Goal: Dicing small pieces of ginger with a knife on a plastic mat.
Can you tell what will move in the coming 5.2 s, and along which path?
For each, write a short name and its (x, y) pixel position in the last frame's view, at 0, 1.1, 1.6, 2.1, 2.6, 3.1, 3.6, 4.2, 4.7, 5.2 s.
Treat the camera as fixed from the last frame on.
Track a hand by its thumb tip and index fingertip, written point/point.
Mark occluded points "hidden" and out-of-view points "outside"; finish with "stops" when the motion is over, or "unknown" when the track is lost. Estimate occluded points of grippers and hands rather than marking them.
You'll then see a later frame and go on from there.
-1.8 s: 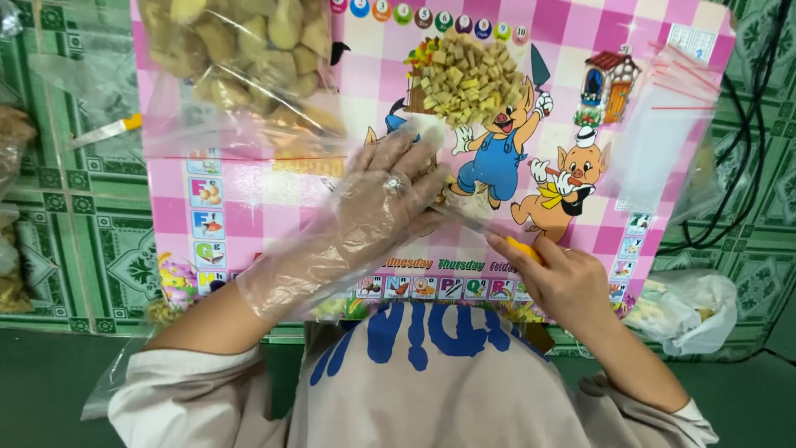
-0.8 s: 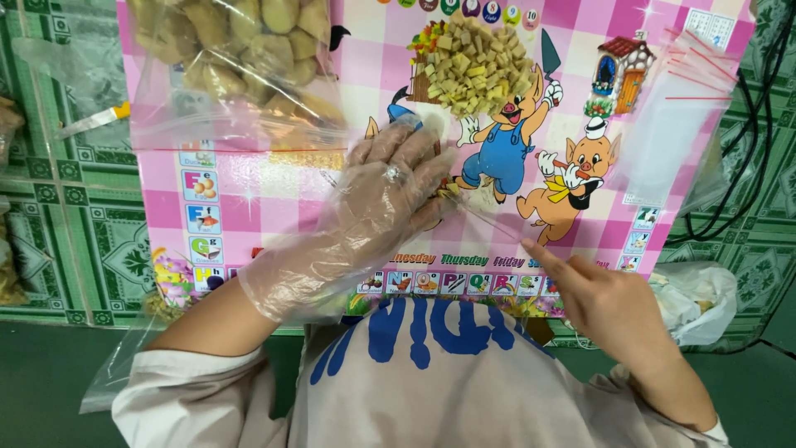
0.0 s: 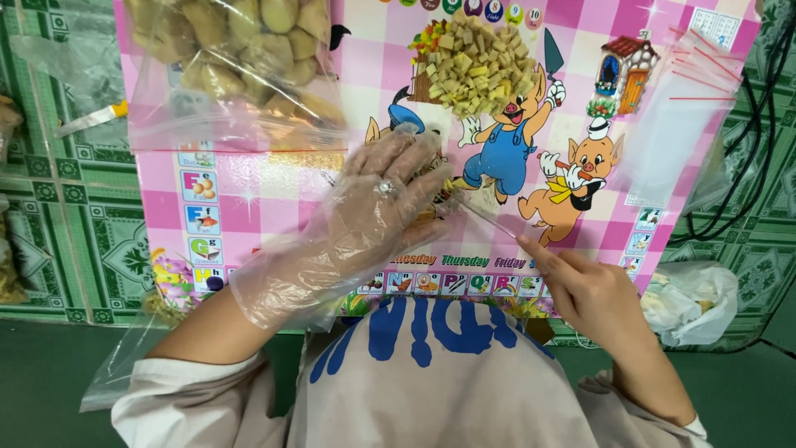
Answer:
yellow-handled knife: (502, 228) (483, 225) (485, 224) (517, 231) (529, 226) (506, 221) (501, 221) (499, 218) (501, 218) (520, 227)
left hand: (447, 224)/(453, 165) (442, 224)/(450, 164) (444, 222)/(457, 158) (458, 223)/(454, 153) (459, 237)/(472, 158) (463, 233)/(473, 157) (466, 226)/(474, 161) (473, 206)/(487, 173) (467, 208)/(471, 184) (473, 215)/(486, 175)
right hand: (552, 266)/(525, 239) (514, 269)/(494, 238) (516, 264)/(496, 232) (543, 277)/(536, 242) (560, 275)/(549, 242) (537, 264)/(520, 237) (534, 260)/(518, 233) (529, 264)/(517, 235) (537, 256)/(514, 230) (553, 261)/(529, 231)

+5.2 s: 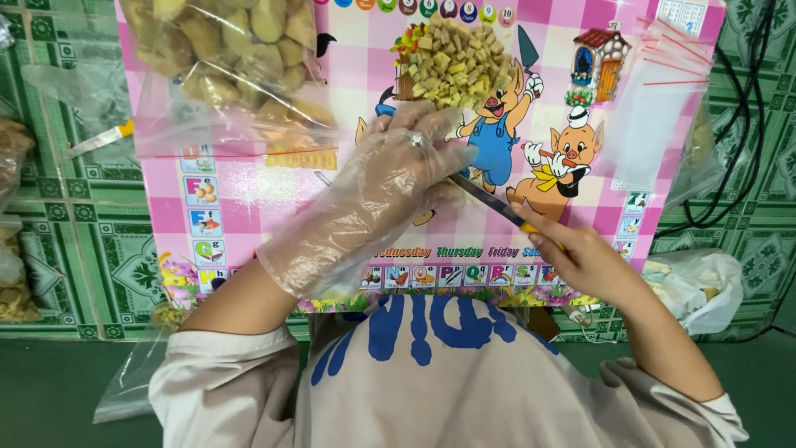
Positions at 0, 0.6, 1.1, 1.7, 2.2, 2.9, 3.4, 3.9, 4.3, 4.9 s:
yellow-handled knife: (507, 213) (506, 204) (503, 204) (499, 203) (505, 202) (497, 191) (494, 192) (515, 205) (516, 216) (516, 201)
small bunch of sliced ginger: hidden (450, 182) (454, 183) (460, 184) (472, 185) hidden hidden hidden hidden hidden
left hand: (457, 199)/(468, 161) (455, 206)/(472, 143) (454, 203)/(469, 150) (459, 191)/(462, 153) (473, 195)/(472, 159) (472, 197)/(478, 160) (462, 170)/(476, 153) (481, 161)/(468, 167) (459, 188)/(482, 155) (462, 218)/(484, 150)
right hand: (541, 244)/(516, 216) (545, 236)/(518, 214) (542, 239)/(516, 214) (539, 245)/(513, 216) (550, 246)/(515, 213) (526, 214)/(494, 192) (535, 232)/(506, 207) (562, 246)/(536, 209) (564, 263)/(531, 229) (556, 239)/(528, 213)

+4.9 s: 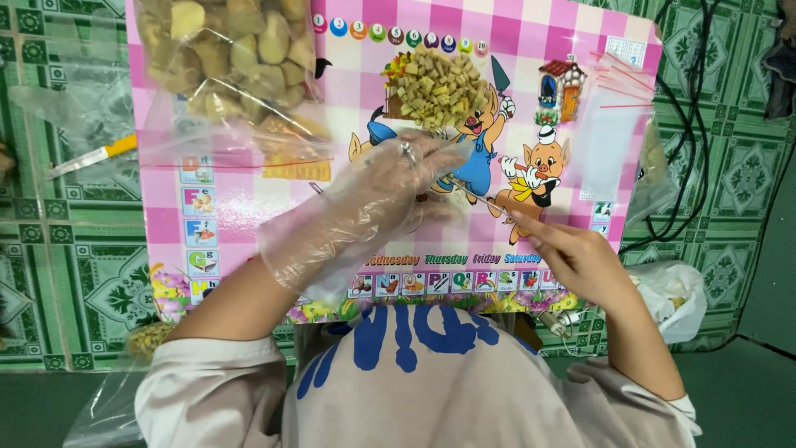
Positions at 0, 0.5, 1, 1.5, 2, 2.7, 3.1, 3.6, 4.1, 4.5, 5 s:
yellow-handled knife: (498, 208) (592, 138) (586, 121) (598, 115) (593, 116) (594, 114) (601, 112) (607, 109) (603, 113) (610, 113) (509, 149)
pile of diced ginger: (440, 88) (440, 88) (440, 88) (465, 92) (472, 99) (456, 78) (450, 88) (459, 98) (461, 104) (465, 107) (470, 110)
left hand: (452, 218)/(469, 157) (430, 166)/(443, 174) (459, 224)/(434, 148) (496, 117)/(491, 48) (498, 126)/(483, 48) (520, 175)/(526, 106) (524, 217)/(520, 144) (489, 213)/(513, 179) (517, 167)/(547, 89) (527, 134)/(535, 104) (500, 174)/(519, 66)
right hand: (535, 241)/(508, 217) (608, 185)/(615, 146) (589, 168)/(601, 124) (594, 162)/(612, 116) (589, 162)/(607, 116) (591, 161)/(608, 116) (598, 158)/(617, 114) (599, 157)/(622, 113) (596, 161)/(618, 114) (603, 162)/(626, 114) (509, 198)/(524, 149)

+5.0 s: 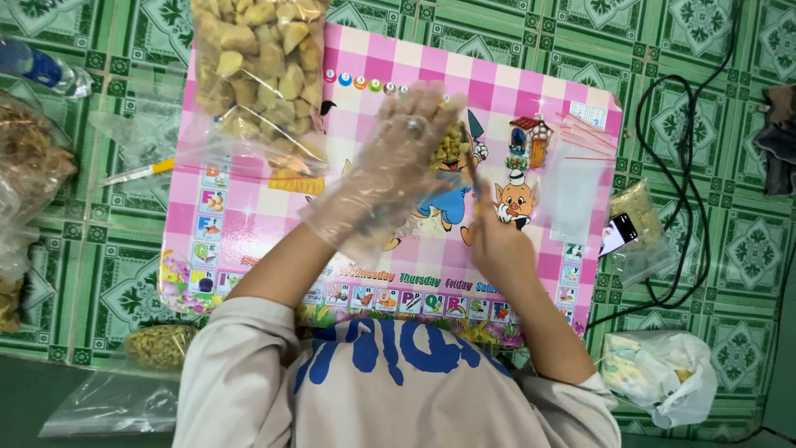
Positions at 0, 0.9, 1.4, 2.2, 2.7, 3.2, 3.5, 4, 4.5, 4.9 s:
yellow-handled knife: (474, 177) (509, 163) (507, 164) (505, 160) (500, 163) (500, 158) (502, 156) stops
pile of diced ginger: (444, 144) (445, 138) (440, 134) (431, 128) (438, 127) (426, 124) stops
left hand: (459, 192)/(460, 99) (481, 157)/(476, 103) (491, 84)/(481, 70) (445, 199)/(415, 117) (461, 159)/(443, 62) (209, 175)/(225, 189) (271, 156)/(270, 150) (321, 250)/(324, 234) (396, 227)/(413, 182) (406, 236)/(410, 179)
right hand: (473, 219)/(487, 178) (510, 193)/(517, 159) (509, 194)/(515, 158) (509, 194)/(512, 158) (506, 192)/(510, 158) (504, 192)/(509, 156) (506, 193)/(508, 155) (507, 189)/(508, 153) (507, 189)/(507, 152) (509, 188)/(510, 159)

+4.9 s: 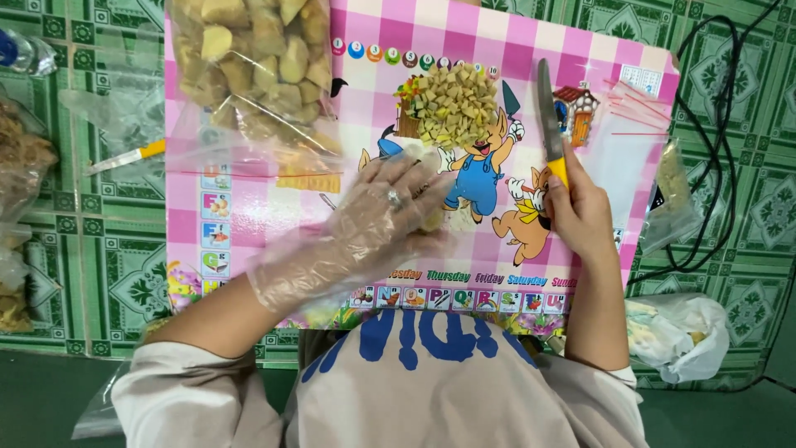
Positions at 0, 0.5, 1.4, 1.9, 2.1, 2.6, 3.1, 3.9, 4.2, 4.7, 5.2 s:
yellow-handled knife: (552, 138) (481, 243) (493, 254) (468, 242) (464, 238) (460, 236) (475, 239) (473, 246) (468, 247) (476, 253) (475, 255)
peeled ginger chunk: (432, 219) (427, 207) (421, 223) (408, 219) (404, 212) (410, 220) (418, 224) (428, 229) (432, 225) hidden hidden
left hand: (446, 252)/(447, 184) (412, 275)/(412, 137) (402, 247)/(443, 190) (378, 238)/(416, 172) (372, 232)/(406, 167) (438, 239)/(443, 167) (444, 238)/(456, 189) (439, 243)/(462, 190) (447, 240)/(474, 185) (494, 252)/(520, 180) (510, 253)/(526, 182)
right hand: (554, 181)/(556, 146) (497, 258)/(503, 251) (519, 266)/(536, 264) (483, 251)/(501, 252) (479, 247)/(496, 245) (469, 246)/(492, 238) (483, 252)/(508, 239) (478, 259)/(501, 237) (473, 262)/(504, 250) (466, 266)/(507, 267) (464, 265)/(499, 261)

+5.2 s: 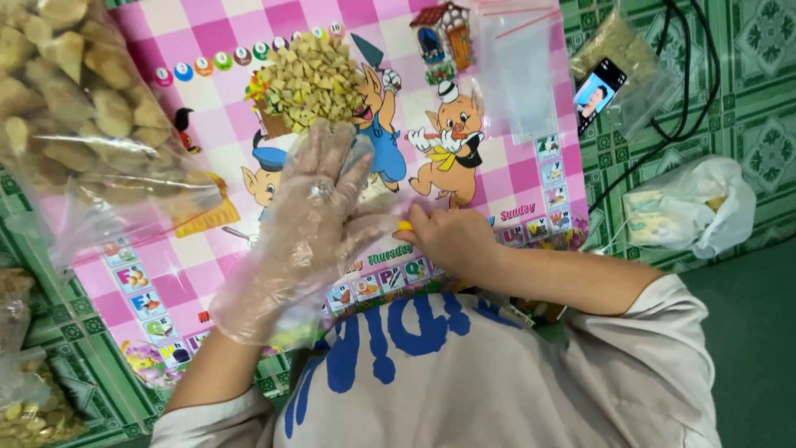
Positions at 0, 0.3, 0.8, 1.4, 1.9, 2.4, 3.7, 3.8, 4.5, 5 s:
yellow-handled knife: (400, 227) (406, 223) (420, 212) stops
left hand: (389, 224)/(369, 145) (404, 216)/(387, 184) (380, 214)/(373, 209) (385, 203)/(371, 205) (386, 199)/(372, 207) (387, 197)/(370, 207) (388, 206)/(368, 206) (390, 201)/(372, 203) (389, 204)/(375, 203) (391, 194)/(377, 198)
right hand: (393, 241)/(429, 222) (404, 234)/(419, 217) (529, 197)/(516, 174) (595, 121)/(606, 96) (598, 128)/(599, 106) (594, 115)/(613, 90) (591, 124)/(596, 99) (590, 124)/(594, 99) (585, 113)/(603, 93) (590, 120)/(591, 97)

